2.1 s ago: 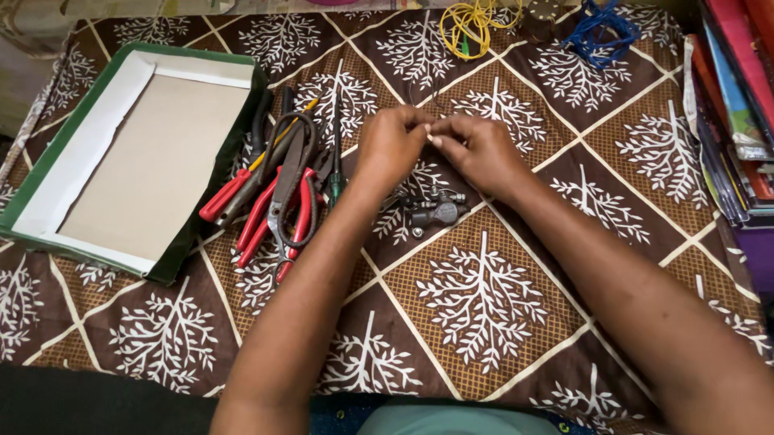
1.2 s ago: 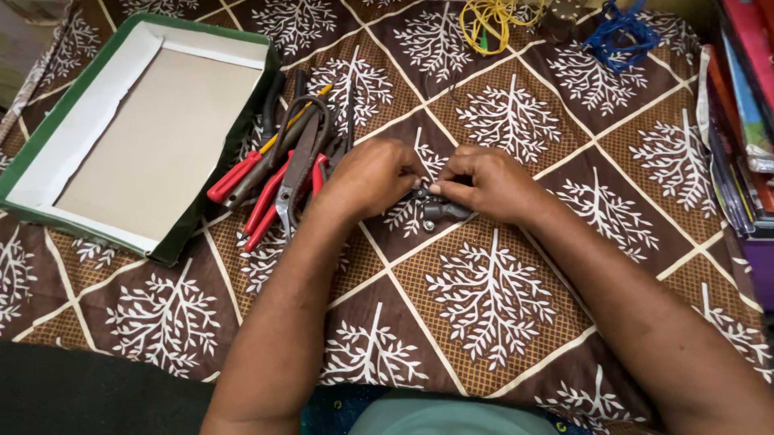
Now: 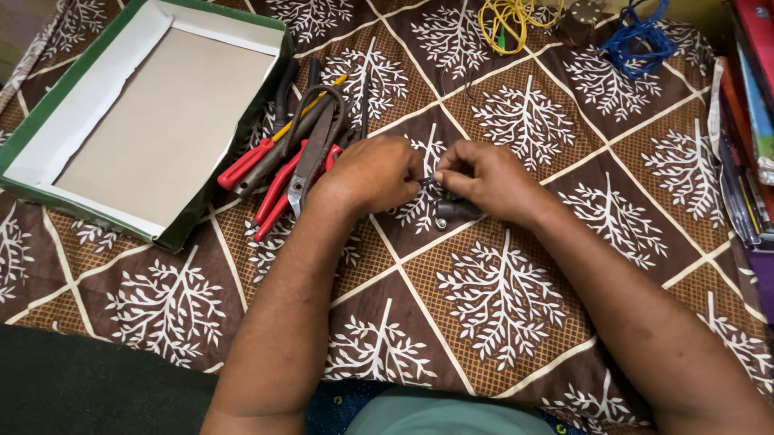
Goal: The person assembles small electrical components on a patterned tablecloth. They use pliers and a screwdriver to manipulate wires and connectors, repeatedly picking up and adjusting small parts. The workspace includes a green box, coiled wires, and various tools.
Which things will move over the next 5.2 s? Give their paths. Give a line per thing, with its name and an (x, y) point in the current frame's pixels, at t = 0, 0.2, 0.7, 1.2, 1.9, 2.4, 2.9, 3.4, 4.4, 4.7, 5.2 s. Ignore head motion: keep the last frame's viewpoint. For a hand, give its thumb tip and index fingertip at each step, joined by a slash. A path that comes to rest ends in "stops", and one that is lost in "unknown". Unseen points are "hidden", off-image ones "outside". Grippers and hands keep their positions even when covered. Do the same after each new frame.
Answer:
thin black tool bit: (429, 180) (432, 169) (452, 138) (441, 130) (435, 122) (420, 113) (409, 98) (407, 93) (405, 86) (405, 79) (397, 76)
left hand: (411, 189)/(411, 182) (422, 182)/(418, 170) (434, 146)/(417, 139) (429, 126)/(418, 124) (431, 132)/(424, 121) (416, 130)/(413, 108) (404, 123)/(407, 118) (402, 128)/(405, 119) (398, 133)/(400, 108) (397, 131)/(400, 106) (396, 127)/(398, 106)
right hand: (439, 179)/(442, 179) (440, 168)/(441, 163) (475, 134)/(474, 134) (457, 147)/(455, 141) (450, 150)/(450, 138) (434, 140)/(435, 127) (414, 124)/(418, 111) (415, 119)/(418, 106) (413, 120)/(413, 102) (412, 107)/(410, 91) (404, 106)/(404, 88)

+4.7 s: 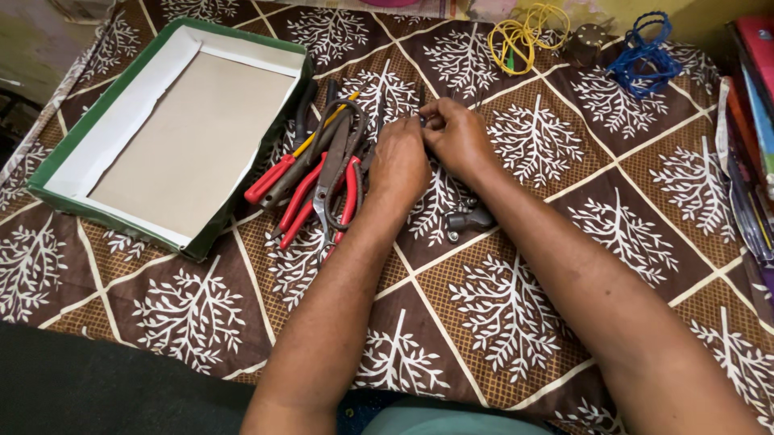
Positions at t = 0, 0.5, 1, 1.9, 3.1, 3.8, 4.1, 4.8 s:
left hand: (412, 149)/(415, 126) (411, 146)/(413, 126) (412, 148)/(416, 122) (408, 156)/(409, 124) (412, 159)/(415, 124) (409, 162)/(416, 129) (415, 167)/(422, 145) (434, 212)/(446, 199)
right hand: (426, 127)/(425, 112) (419, 126)/(419, 109) (434, 127)/(422, 93) (431, 128)/(422, 94) (437, 134)/(424, 97) (442, 140)/(427, 103) (443, 165)/(431, 143) (474, 217)/(469, 201)

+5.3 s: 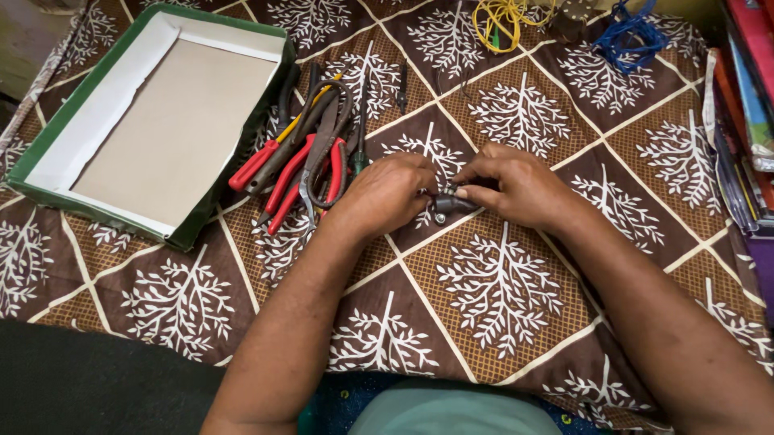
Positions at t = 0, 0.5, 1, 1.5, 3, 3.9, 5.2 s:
grey metal hammer head: (456, 204) (459, 203) (459, 222) stops
small metal screw: hidden hidden hidden hidden (471, 151) (451, 157) (483, 109)
left hand: (425, 201)/(429, 191) (428, 192)/(425, 189) (437, 201)/(432, 190) (434, 194)/(432, 186) (440, 174)/(437, 171) (441, 154)/(437, 156) (474, 116)/(480, 104)
right hand: (461, 198)/(462, 182) (466, 224)/(465, 202) (466, 239)/(466, 217) (467, 188)/(468, 174) (476, 152)/(467, 150) (459, 163)/(454, 156) (491, 121)/(487, 108)

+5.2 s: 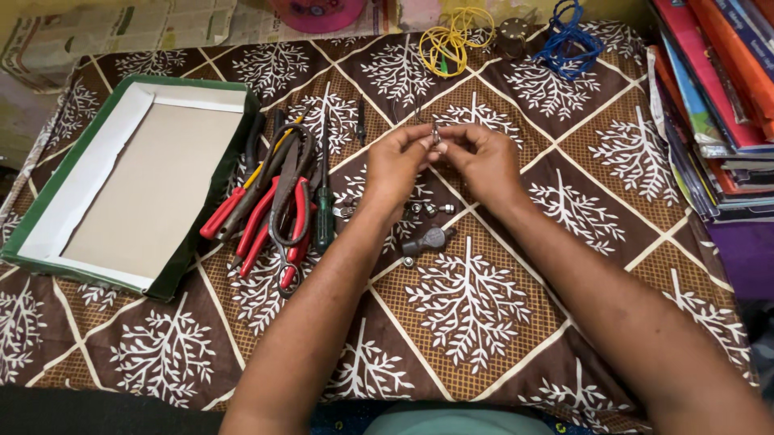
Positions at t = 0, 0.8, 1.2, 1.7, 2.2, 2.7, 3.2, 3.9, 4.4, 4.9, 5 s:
small metal screw: (435, 134) (443, 109) (447, 108) (449, 105) (452, 106) hidden hidden hidden hidden hidden hidden
left hand: (428, 141)/(433, 130) (432, 146)/(433, 103) (434, 145)/(437, 98) (434, 147)/(438, 100) (430, 147)/(437, 99) (419, 156)/(425, 120) (403, 222)/(410, 203) (386, 212)/(382, 201) (400, 230)/(393, 210) (393, 223)/(389, 220) (389, 224)/(385, 223)
right hand: (442, 145)/(438, 133) (447, 111)/(443, 103) (456, 114)/(451, 107) (455, 109)/(456, 107) (459, 108)/(457, 102) (436, 150)/(434, 143) (425, 223)/(425, 204) (426, 209)/(427, 205) (454, 229)/(438, 217) (430, 214)/(439, 212) (431, 213)/(437, 211)

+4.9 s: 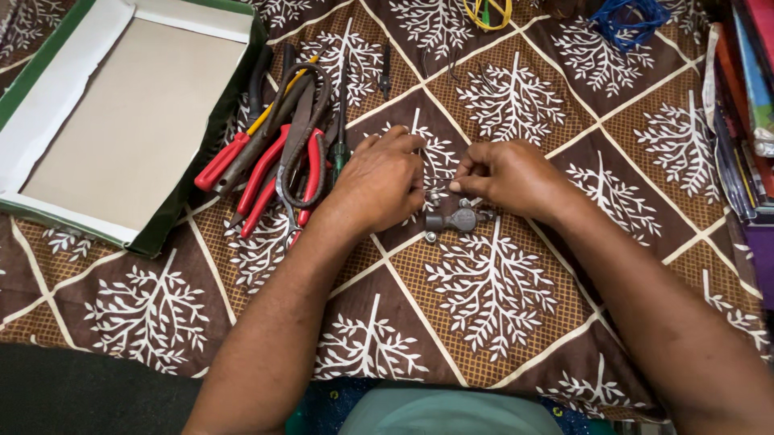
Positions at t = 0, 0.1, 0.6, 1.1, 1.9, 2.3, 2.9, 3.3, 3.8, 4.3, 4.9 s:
small metal screw: (449, 187) (445, 188) (452, 181) (450, 168) (445, 145) (439, 152) (439, 151) (437, 142) (441, 149) (491, 101) (523, 71)
left hand: (414, 195)/(409, 191) (409, 196)/(404, 195) (414, 172)/(407, 170) (409, 161)/(421, 150) (424, 163)/(426, 154) (434, 163)/(429, 146) (442, 158)/(433, 141) (436, 149)/(427, 139) (435, 149)/(430, 141) (478, 109)/(473, 69) (495, 101)/(518, 53)
right hand: (455, 188)/(463, 186) (456, 187)/(462, 185) (460, 183)/(463, 180) (469, 176)/(468, 173) (461, 149)/(451, 144) (447, 160)/(441, 152) (448, 153)/(441, 146) (450, 154)/(439, 140) (451, 155)/(443, 149) (501, 108)/(499, 101) (525, 76)/(526, 75)

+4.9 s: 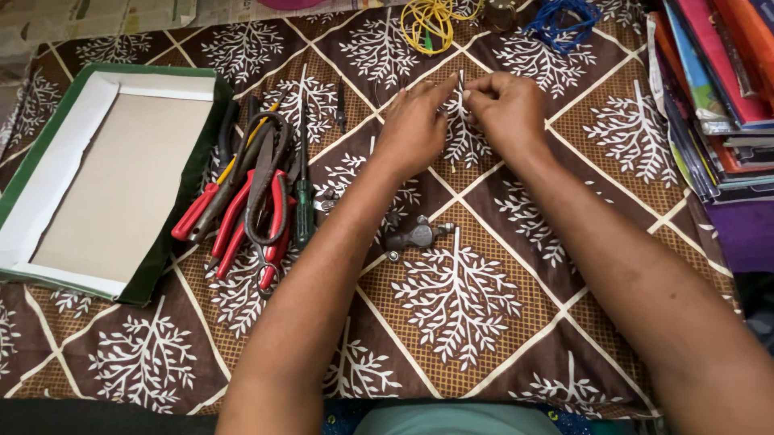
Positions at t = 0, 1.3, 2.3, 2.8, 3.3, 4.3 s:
grey metal hammer head: (414, 237) (414, 237) (414, 237) (414, 237) (414, 237) (407, 217)
left hand: (440, 118)/(453, 71) (440, 115)/(458, 92) (424, 112)/(445, 96) (394, 135)/(411, 109) (374, 192)/(384, 177) (387, 197)/(387, 201)
right hand: (466, 91)/(467, 89) (469, 87)/(467, 88) (474, 88)/(469, 75) (443, 118)/(422, 107) (410, 202)/(400, 195) (407, 232)/(415, 219)

